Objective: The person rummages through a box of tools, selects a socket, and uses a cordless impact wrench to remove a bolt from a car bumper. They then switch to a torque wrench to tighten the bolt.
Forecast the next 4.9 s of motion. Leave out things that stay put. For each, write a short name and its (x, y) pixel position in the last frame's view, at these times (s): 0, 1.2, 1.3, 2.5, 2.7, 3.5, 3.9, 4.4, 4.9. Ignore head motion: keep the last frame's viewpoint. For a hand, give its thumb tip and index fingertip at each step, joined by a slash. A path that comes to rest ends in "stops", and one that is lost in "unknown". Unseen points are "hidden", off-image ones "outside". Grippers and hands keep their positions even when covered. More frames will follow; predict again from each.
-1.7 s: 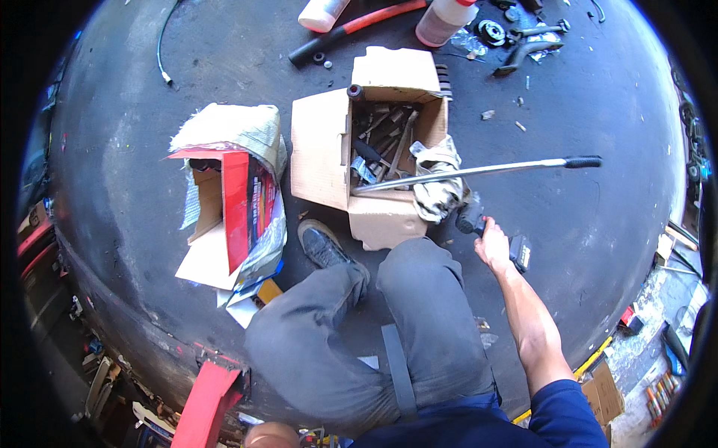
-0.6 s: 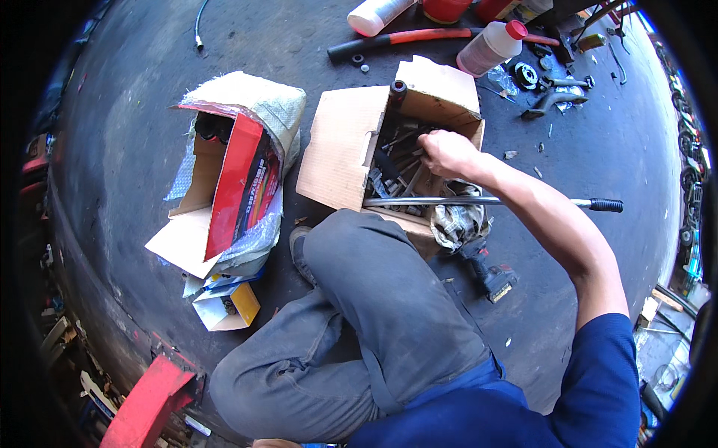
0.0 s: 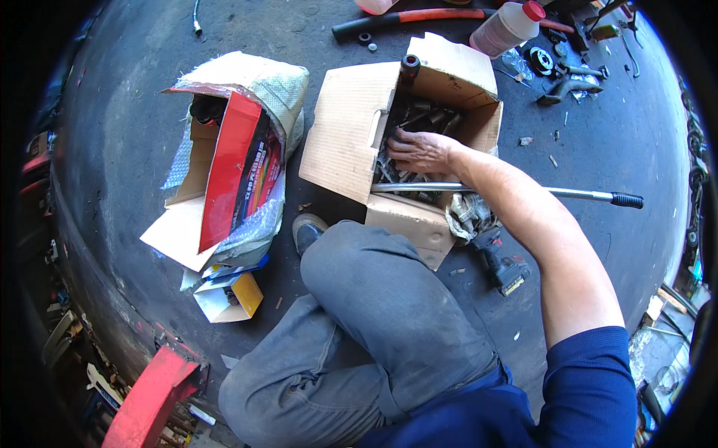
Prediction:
offset ring spanner: hidden hidden hidden (445, 144) (457, 132) (487, 138) stops
grey metal clamp tool: (385, 170) (385, 170) (385, 170) (385, 170) (385, 170) (386, 157) (422, 114) (423, 121) (423, 121)
right hand: (416, 159)/(403, 155) (422, 155)/(421, 151) (422, 154)/(422, 150) (429, 158)/(429, 152) (442, 163)/(441, 158) (405, 162)/(381, 158) (442, 132)/(433, 123) (443, 139)/(437, 134) (436, 143)/(437, 140)

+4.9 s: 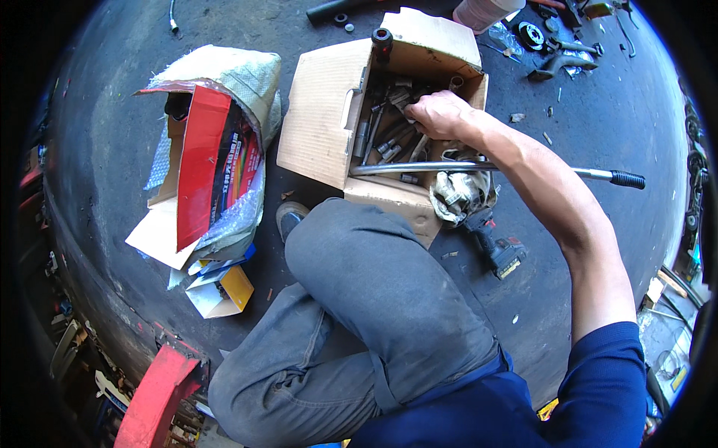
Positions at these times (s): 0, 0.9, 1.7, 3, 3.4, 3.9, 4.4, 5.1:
long chrome torque wrench with black grip: (494, 166) (472, 163) (499, 158) stops
right hand: (421, 122)/(421, 119) (432, 165)/(437, 156) (415, 158)/(413, 150) (424, 180)/(425, 176) (412, 158)/(413, 147) (503, 193)/(488, 170) (513, 197)/(508, 202) (496, 173)/(496, 173)

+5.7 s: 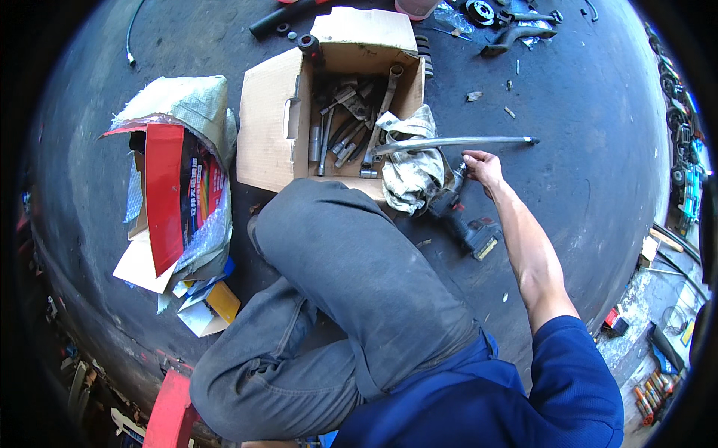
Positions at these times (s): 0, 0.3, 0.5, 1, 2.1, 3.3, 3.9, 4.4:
right hand: (464, 159)/(461, 154) (454, 163)/(455, 157) (441, 185)/(457, 158) (437, 219)/(463, 172) unknown

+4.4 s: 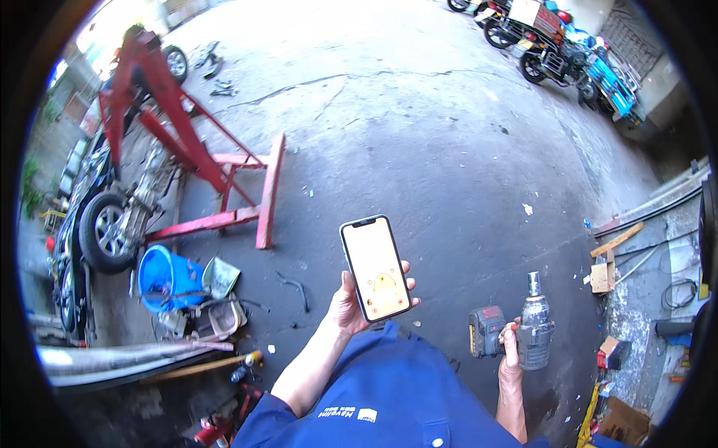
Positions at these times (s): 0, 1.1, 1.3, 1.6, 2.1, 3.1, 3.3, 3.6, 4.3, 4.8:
cordless impact wrench: (521, 330) (418, 28) (392, 8) outside outside outside outside outside outside outside
small chrome socket: (534, 281) (425, 24) (403, 5) outside outside outside outside outside outside (209, 3)
smartphone: (376, 269) (394, 87) (381, 67) (351, 43) (302, 21) hidden hidden hidden hidden hidden
left hand: (341, 275)/(391, 248) (394, 86)/(398, 93) (378, 67)/(383, 74) (349, 42)/(353, 47) (303, 18)/(304, 24) outside outside outside outside (207, 1)/(211, 1)
right hand: (508, 331)/(515, 320) (406, 40)/(409, 40) (373, 25)/(376, 24) (347, 8)/(351, 8) outside outside outside outside outside (215, 1)/(215, 1)

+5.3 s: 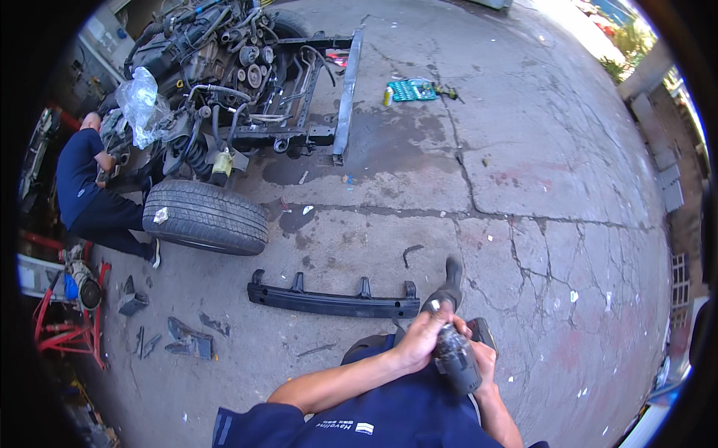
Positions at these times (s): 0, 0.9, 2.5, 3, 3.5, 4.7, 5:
cordless impact wrench: (458, 356) (425, 159) (412, 167) stops
small chrome socket: (434, 307) (377, 140) (363, 137) (351, 137) stops
left hand: (445, 305)/(452, 324) (376, 146)/(383, 147) (357, 147)/(353, 146) (324, 141)/(316, 142) stops
right hand: (451, 361)/(456, 347) (428, 159)/(422, 153) (355, 148)/(357, 142) (343, 145)/(342, 143) stops

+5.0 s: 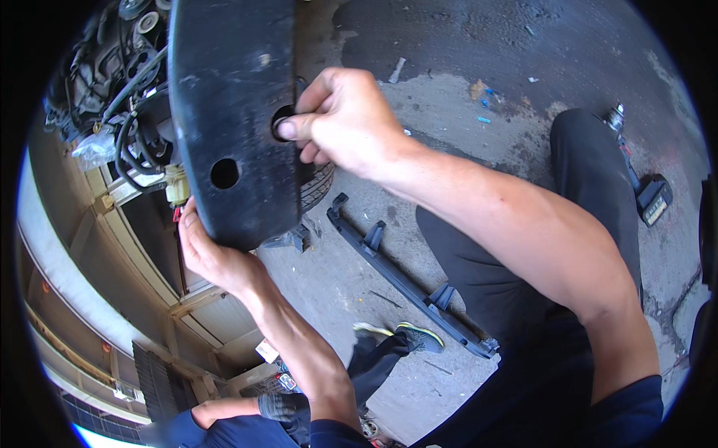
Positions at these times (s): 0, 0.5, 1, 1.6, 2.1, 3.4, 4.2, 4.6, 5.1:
cordless impact wrench: (636, 171) (636, 171) (626, 159) (594, 126) (371, 152) (369, 136) (478, 209) (508, 275) (531, 329)
small chrome socket: (283, 123) (282, 125) (283, 125) (283, 125) (288, 127) hidden (373, 149) (415, 228) (310, 138)
left hand: (184, 219)/(198, 193) (187, 214)/(203, 189) (184, 213)/(197, 181) (191, 206)/(202, 173) (193, 204)/(210, 175) (191, 213)/(212, 184) (183, 233)/(178, 212) (374, 217)/(422, 198) (319, 153)/(335, 115)
right hand: (283, 127)/(298, 116) (285, 123)/(302, 115) (629, 185)/(638, 144) (592, 147)/(593, 120) (404, 172)/(398, 139) (411, 149)/(408, 116) (478, 221)/(470, 174) (511, 274)/(508, 243) (526, 325)/(538, 292)

